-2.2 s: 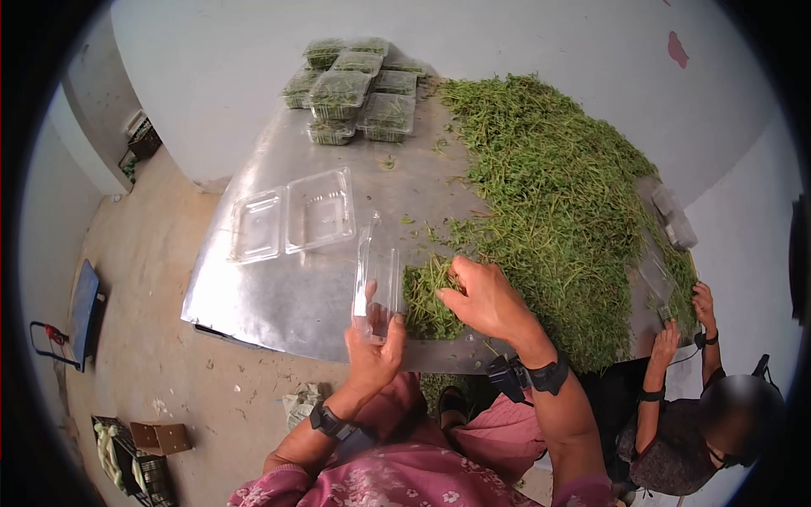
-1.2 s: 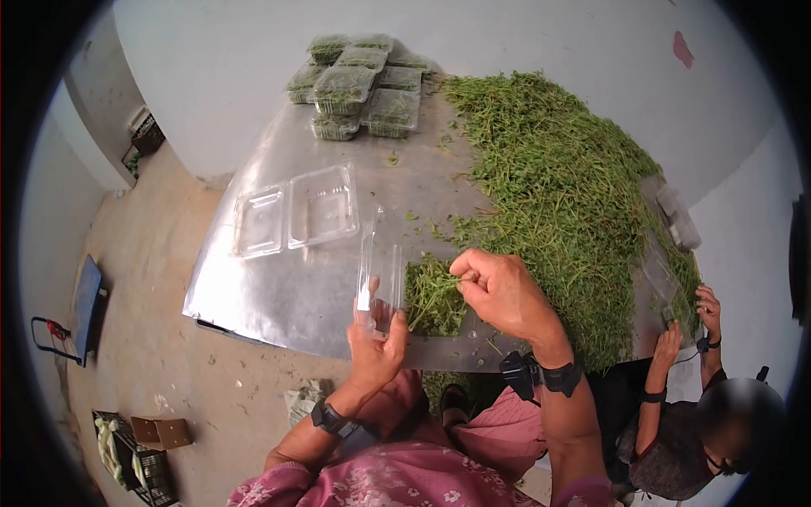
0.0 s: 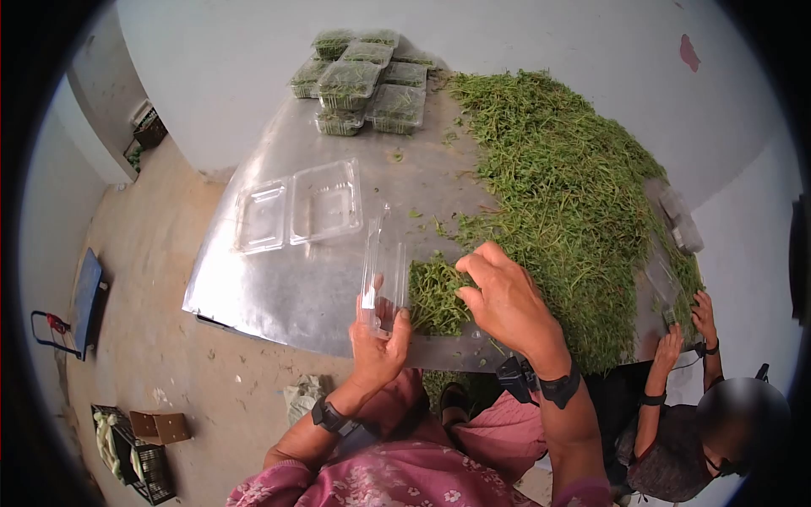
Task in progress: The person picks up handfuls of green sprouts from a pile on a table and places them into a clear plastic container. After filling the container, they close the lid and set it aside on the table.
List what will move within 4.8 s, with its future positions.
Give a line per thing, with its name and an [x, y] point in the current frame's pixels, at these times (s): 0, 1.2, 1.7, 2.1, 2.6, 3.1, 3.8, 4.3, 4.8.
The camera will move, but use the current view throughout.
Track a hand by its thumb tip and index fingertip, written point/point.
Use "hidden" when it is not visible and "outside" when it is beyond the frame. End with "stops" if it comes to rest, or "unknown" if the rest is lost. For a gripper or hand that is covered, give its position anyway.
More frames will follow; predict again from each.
small bunch of green sprouts: [451, 279] [467, 284] [451, 285] [479, 291] [465, 278] [450, 279] [458, 283] [468, 272] [482, 290]
right hand: [465, 293]/[464, 273] [481, 266]/[486, 246] [464, 294]/[459, 292] [499, 294]/[498, 278] [478, 263]/[482, 261] [472, 293]/[468, 298] [462, 290]/[468, 288] [476, 270]/[479, 261] [502, 295]/[501, 271]

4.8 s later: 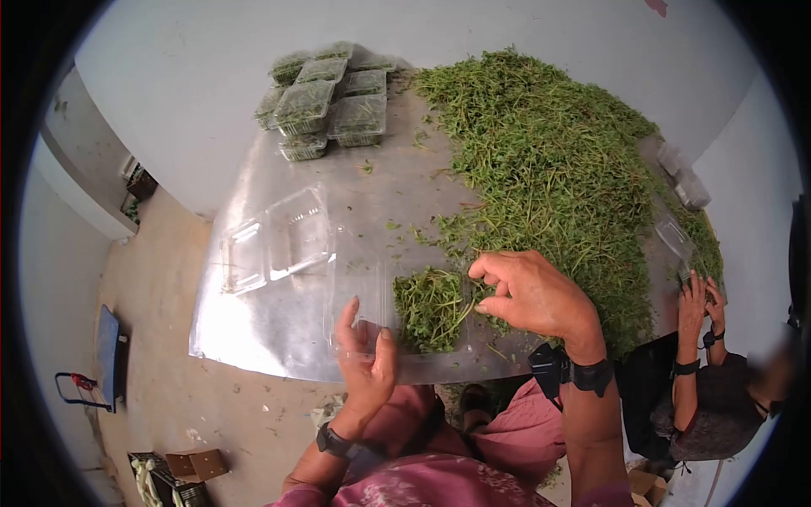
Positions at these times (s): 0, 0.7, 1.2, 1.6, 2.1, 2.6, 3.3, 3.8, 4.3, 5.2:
small bunch of green sprouts: [461, 298] [449, 299] [439, 304] [426, 291] [453, 294] [434, 293] [411, 289] hidden hidden hidden
right hand: [483, 300]/[479, 274] [472, 303]/[472, 298] [457, 315]/[458, 313] [441, 289]/[437, 275] [470, 295]/[475, 284] [465, 298]/[463, 300] [426, 319]/[424, 315] [519, 242]/[533, 245] [524, 253]/[526, 251] [507, 234]/[501, 221]

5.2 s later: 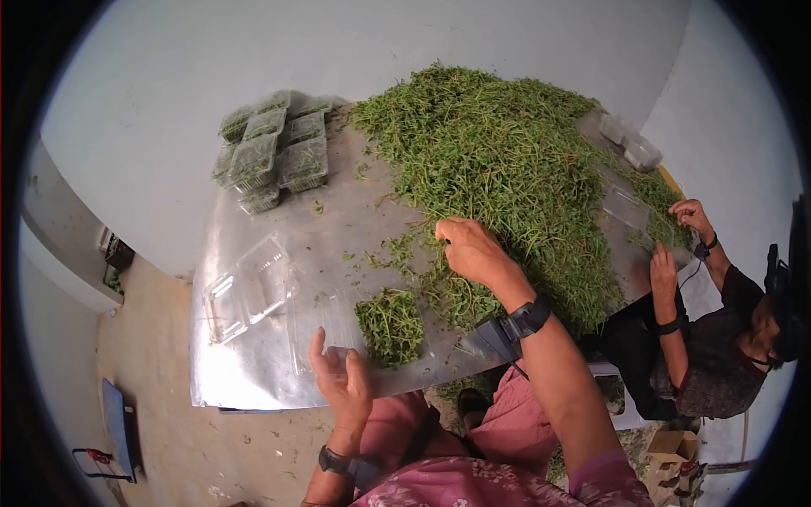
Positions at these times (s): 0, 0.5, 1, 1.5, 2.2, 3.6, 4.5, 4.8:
pinch of green sprouts: [438, 238] [466, 230] [431, 242] [377, 311] [364, 311] hidden hidden hidden
right hand: [448, 242]/[440, 231] [459, 234]/[468, 225] [435, 235]/[445, 245] [383, 304]/[386, 294] [376, 339]/[376, 337] [451, 257]/[458, 258] [506, 280]/[506, 278] [495, 268]/[497, 266]

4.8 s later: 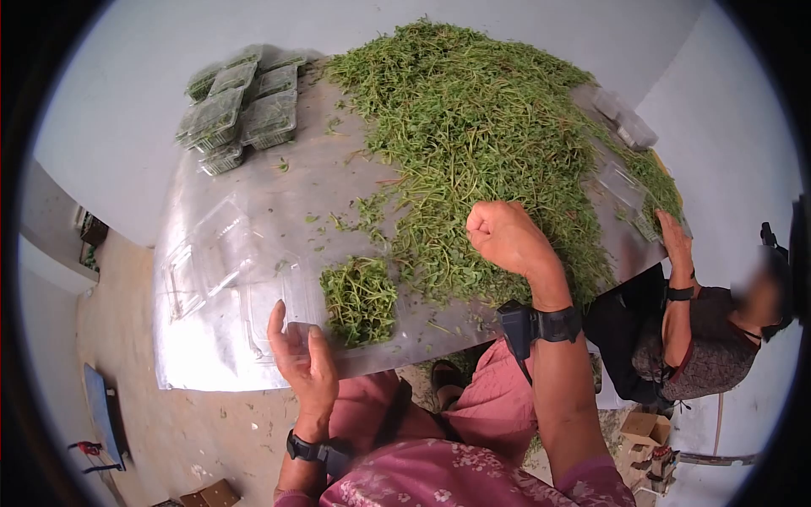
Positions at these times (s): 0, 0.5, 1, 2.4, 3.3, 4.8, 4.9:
pinch of green sprouts: hidden [441, 244] [448, 227] [421, 201] [364, 271] [361, 270] [369, 274]
right hand: [478, 236]/[480, 234] [449, 256]/[456, 253] [459, 226]/[464, 224] [432, 210]/[430, 196] [376, 276]/[380, 257] [382, 265]/[378, 272] [388, 283]/[390, 285]

